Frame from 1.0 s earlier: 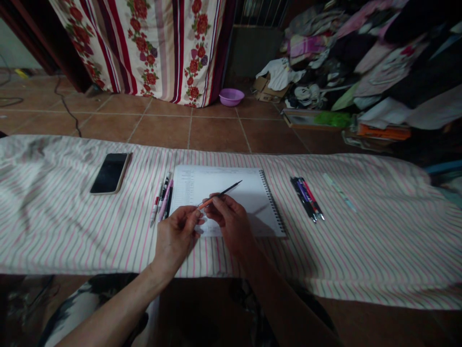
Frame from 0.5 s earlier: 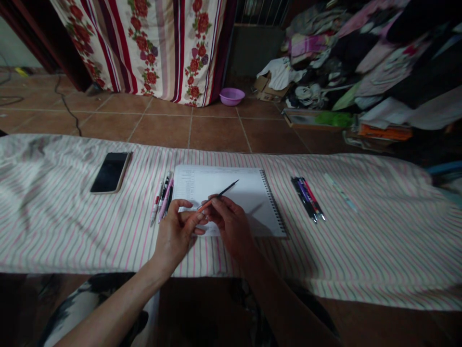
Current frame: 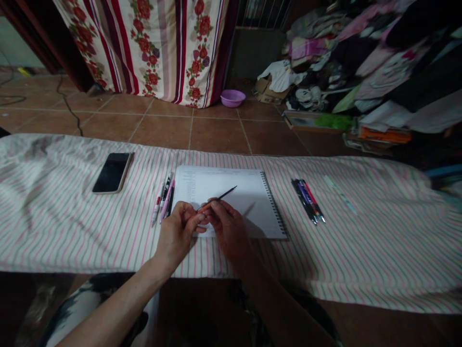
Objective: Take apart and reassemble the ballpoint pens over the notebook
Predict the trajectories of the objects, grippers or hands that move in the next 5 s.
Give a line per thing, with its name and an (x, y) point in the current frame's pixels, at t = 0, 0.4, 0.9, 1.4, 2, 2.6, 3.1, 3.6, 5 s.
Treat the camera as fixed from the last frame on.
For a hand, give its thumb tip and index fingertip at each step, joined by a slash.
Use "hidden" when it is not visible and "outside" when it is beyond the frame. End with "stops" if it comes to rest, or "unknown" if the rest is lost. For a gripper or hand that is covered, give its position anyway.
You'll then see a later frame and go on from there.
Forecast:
orange and black pen refill: (218, 200) (217, 199) (219, 200) (220, 201) (223, 199) (223, 199) (219, 200) (220, 199) (208, 208)
left hand: (204, 212)/(194, 216) (203, 214)/(208, 213) (203, 219)/(207, 205) (205, 222)/(211, 213) (208, 220)/(208, 210) (205, 222)/(206, 219) (207, 222)/(206, 221) (204, 221)/(208, 214) (202, 218)/(208, 223)
right hand: (216, 200)/(210, 204) (212, 208)/(206, 209) (216, 208)/(212, 205) (220, 201)/(217, 204) (218, 202)/(216, 205) (221, 200)/(218, 201) (217, 202)/(213, 204) (218, 202)/(212, 202) (209, 209)/(203, 206)

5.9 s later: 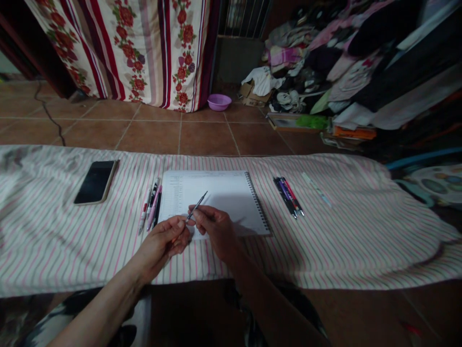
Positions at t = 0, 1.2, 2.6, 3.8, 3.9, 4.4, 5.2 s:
orange and black pen refill: (193, 211) (142, 199) (121, 209) (116, 208) (117, 207) (130, 210) (181, 221)
black pen barrel: (157, 210) (157, 210) (157, 210) (151, 210) (152, 209) (157, 209) (216, 190)
left hand: (186, 220)/(194, 225) (143, 206)/(147, 207) (125, 209)/(126, 207) (121, 209)/(122, 206) (122, 209)/(123, 206) (134, 212)/(139, 209) (183, 226)/(187, 225)
right hand: (195, 211)/(190, 209) (171, 221)/(168, 220) (151, 214)/(157, 218) (149, 213)/(149, 215) (148, 213)/(149, 215) (155, 209)/(159, 212) (214, 191)/(213, 189)

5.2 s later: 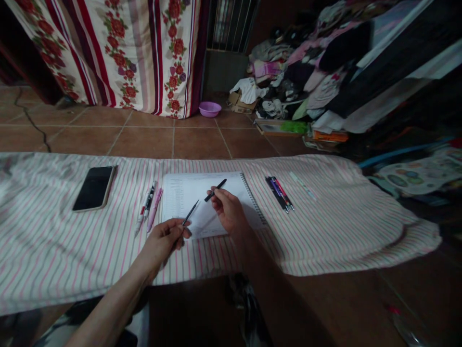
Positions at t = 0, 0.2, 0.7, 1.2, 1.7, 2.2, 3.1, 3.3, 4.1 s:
black pen barrel: (215, 190) (216, 190) (211, 192) (212, 192) (210, 194) (210, 191) (202, 200) (202, 199) (208, 197)
left hand: (187, 225)/(190, 224) (195, 225)/(195, 228) (195, 224)/(195, 225) (194, 222)/(195, 224) (194, 221)/(193, 225) (193, 218)/(193, 222) (196, 213)/(193, 213) (195, 212)/(194, 215) (199, 213)/(191, 212)
right hand: (213, 191)/(213, 189) (215, 189)/(214, 188) (210, 192)/(209, 190) (210, 193)/(209, 191) (207, 195)/(206, 193) (205, 196)/(205, 194) (194, 203)/(197, 208) (199, 201)/(196, 196) (202, 196)/(203, 200)

